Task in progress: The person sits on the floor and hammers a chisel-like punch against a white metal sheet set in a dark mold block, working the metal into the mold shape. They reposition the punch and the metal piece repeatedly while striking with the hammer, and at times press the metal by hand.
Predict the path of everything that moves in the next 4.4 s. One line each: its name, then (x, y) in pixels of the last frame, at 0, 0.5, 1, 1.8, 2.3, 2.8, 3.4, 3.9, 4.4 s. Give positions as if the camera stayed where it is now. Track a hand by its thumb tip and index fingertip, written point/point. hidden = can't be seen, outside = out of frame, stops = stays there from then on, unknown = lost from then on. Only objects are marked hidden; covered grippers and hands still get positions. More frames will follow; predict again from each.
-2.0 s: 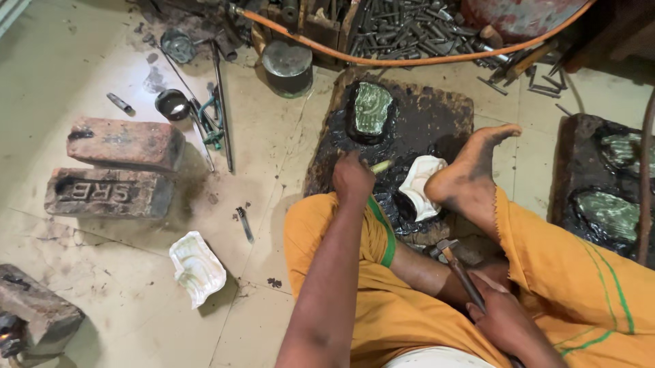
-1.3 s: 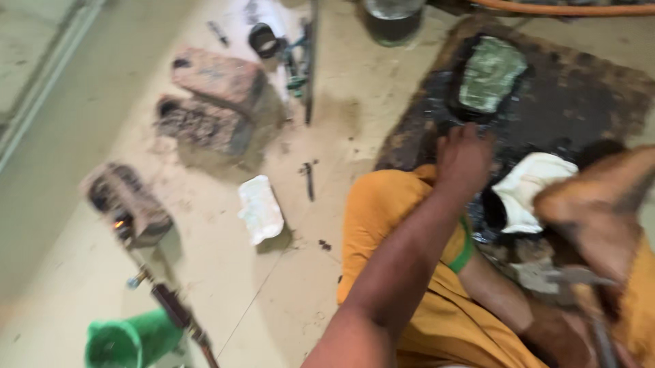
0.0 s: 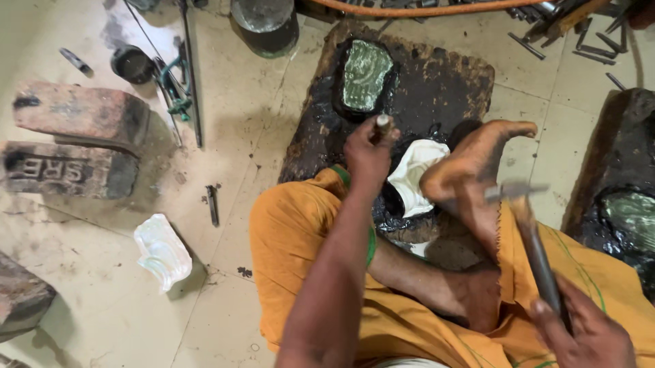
hammer with wooden handle: (534, 245) (499, 147) (511, 161) (504, 138) (478, 146) (479, 165) outside (447, 157) (518, 140)
short yellowish punch: (382, 127) (408, 139) (413, 141) (398, 135) (413, 145) (416, 145) (413, 147) (412, 147) (389, 136)
left hand: (395, 136)/(387, 124) (412, 142)/(417, 131) (417, 140)/(417, 132) (411, 137)/(413, 128) (417, 150)/(419, 138) (417, 151)/(420, 140) (415, 149)/(418, 141) (409, 155)/(419, 141) (396, 138)/(396, 128)
right hand: (537, 307)/(550, 274) (532, 229)/(543, 179) (521, 210)/(524, 166) (536, 199)/(538, 158) (523, 206)/(517, 169) (527, 208)/(528, 171) (572, 205)/(588, 166) (498, 210)/(482, 162) (539, 202)/(555, 163)

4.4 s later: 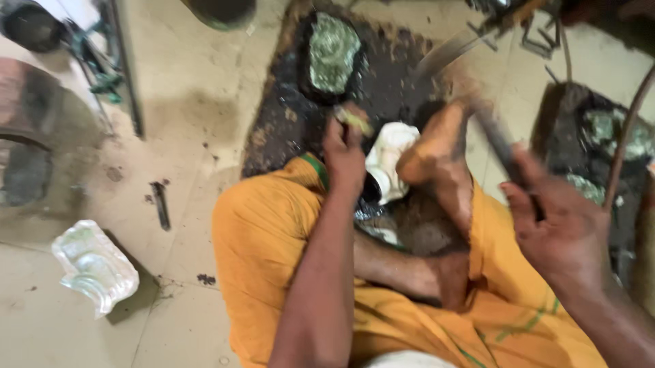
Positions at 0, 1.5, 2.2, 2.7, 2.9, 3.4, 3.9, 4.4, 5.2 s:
hammer with wooden handle: (487, 125) (570, 143) (533, 122) (474, 140) (441, 158) (530, 146) (585, 142) (527, 183) (546, 178)
short yellowish punch: (353, 121) (384, 134) (374, 126) (388, 131) (387, 129) (399, 126) (399, 128) (396, 139) (399, 129)
left hand: (361, 123)/(360, 112) (389, 140)/(392, 127) (379, 135)/(383, 121) (387, 138)/(390, 125) (376, 135)/(388, 118) (399, 137)/(401, 119) (394, 139)/(400, 120) (396, 146)/(399, 127) (402, 134)/(403, 121)
right hand: (506, 186)/(523, 148) (515, 231)/(523, 196) (532, 208)/(550, 172) (507, 209)/(511, 177) (484, 210)/(481, 176) (551, 231)/(571, 196) (570, 231)/(565, 232) (508, 239)/(508, 208) (535, 246)/(559, 215)

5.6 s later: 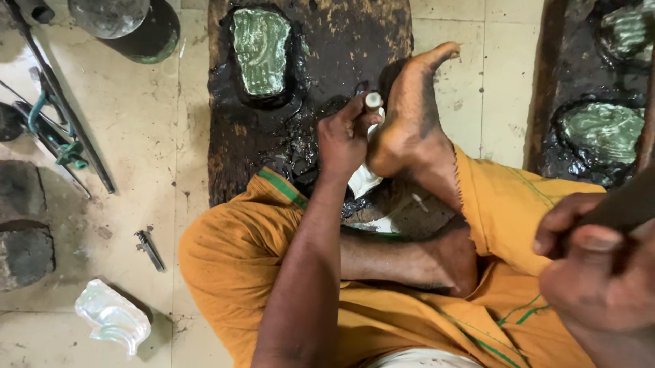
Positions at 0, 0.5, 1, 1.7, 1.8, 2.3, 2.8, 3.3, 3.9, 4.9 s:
hammer with wooden handle: (626, 204) (429, 144) (514, 156) (533, 109) (505, 106) (461, 111) (424, 147) (495, 134) (417, 126) (433, 161)
short yellowish punch: (372, 104) (376, 115) (373, 119) (340, 103) (345, 102) (366, 116) (364, 124) (328, 115) (352, 113) (379, 123)
left hand: (371, 115)/(368, 96) (365, 122)/(371, 101) (368, 127)/(369, 106) (349, 112)/(343, 94) (352, 109)/(352, 95) (363, 126)/(362, 102) (357, 128)/(364, 110) (346, 112)/(335, 107) (362, 125)/(354, 110) (364, 139)/(375, 114)
right hand: (500, 193)/(514, 148) (490, 206)/(490, 178) (494, 204)/(515, 180) (528, 201)/(547, 162) (536, 202)/(548, 168) (499, 180)/(505, 153) (485, 196)/(480, 171) (490, 209)/(517, 166) (460, 185)/(454, 143) (480, 203)/(481, 164)

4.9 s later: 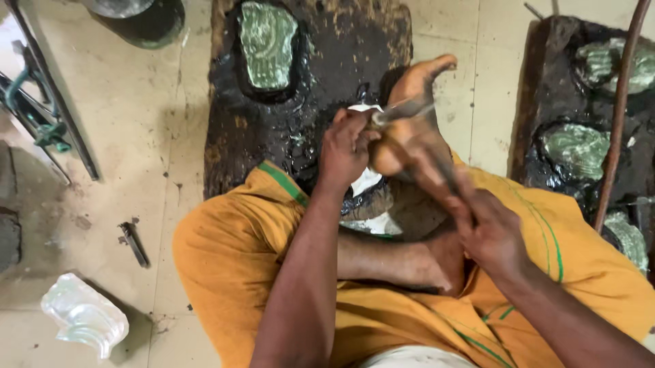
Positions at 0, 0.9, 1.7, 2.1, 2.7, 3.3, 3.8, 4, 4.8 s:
hammer with wooden handle: (430, 158) (609, 289) (556, 207) (552, 209) (538, 201) (510, 202) (444, 119) (521, 23) (516, 61)
short yellowish punch: (377, 122) (297, 180) (320, 333) (295, 339) (324, 316) (278, 61) (331, 87) (339, 94) (347, 97)
left hand: (361, 136)/(374, 112) (307, 196)/(310, 180) outside/(345, 353) outside (359, 357)/(361, 345) (314, 79)/(288, 36) (346, 96)/(342, 73) (351, 101)/(342, 71) (360, 104)/(350, 67)
right hand: (472, 201)/(476, 163) (567, 319)/(590, 298) (519, 259)/(531, 232) (513, 259)/(529, 233) (506, 263)/(516, 235) (490, 251)/(506, 221) (464, 175)/(466, 128) (524, 139)/(542, 85) (453, 154)/(449, 126)

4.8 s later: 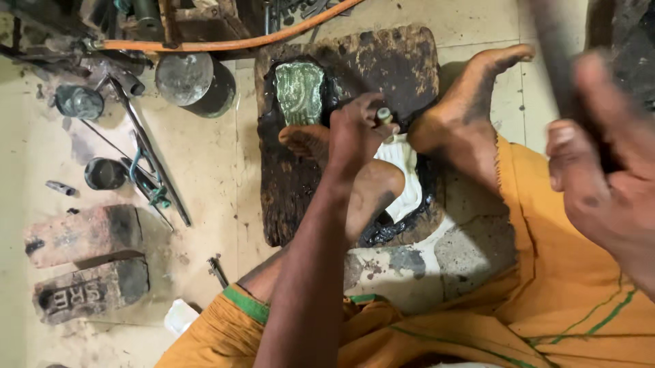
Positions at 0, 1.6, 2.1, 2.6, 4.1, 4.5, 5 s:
hammer with wooden handle: (558, 61) (504, 119) (521, 134) (535, 147) (443, 151) (445, 134) (432, 162)
short yellowish punch: (386, 120) (394, 103) (308, 166) (232, 221) stops
dark steel chisel: (218, 272) (218, 272) (218, 272) hidden (376, 130) (377, 133) (371, 135)
left hand: (396, 128)/(381, 95) (402, 104)/(385, 67) (205, 196)/(193, 192) (217, 243)/(209, 235) (372, 133)/(378, 93) (374, 135)/(375, 93) (371, 141)/(372, 119)
right hand: (499, 171)/(490, 141) (546, 188)/(553, 155) unknown

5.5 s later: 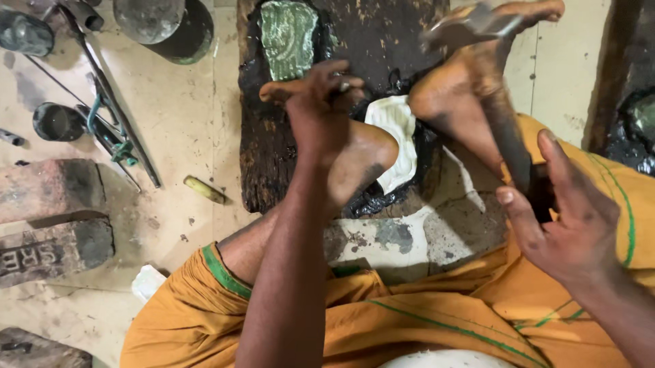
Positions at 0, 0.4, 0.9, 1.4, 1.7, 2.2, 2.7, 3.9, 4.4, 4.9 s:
hammer with wooden handle: (497, 112) (583, 68) (436, 110) (626, 67) (622, 35) (469, 84) hidden (475, 68) (505, 74) (522, 132)
dark steel chisel: (345, 89) (372, 92) (373, 90) (378, 88) (382, 84) (389, 84) (405, 82) (392, 83) (380, 81) (366, 103)
left hand: (358, 93)/(356, 69) (374, 93)/(376, 49) (378, 92)/(377, 44) (377, 83)/(382, 36) (382, 82)/(381, 37) (393, 78)/(397, 33) (406, 78)/(410, 28) (393, 81)/(399, 38) (376, 82)/(381, 46) (356, 103)/(364, 88)
right hand: (510, 182)/(533, 140) (523, 153)/(534, 104) (497, 171)/(497, 135) (551, 133)/(555, 93) (526, 103)/(527, 62) (520, 128)/(519, 105) (536, 118)/(534, 89) (530, 131)/(526, 90) (531, 147)/(542, 97) (531, 212)/(564, 163)

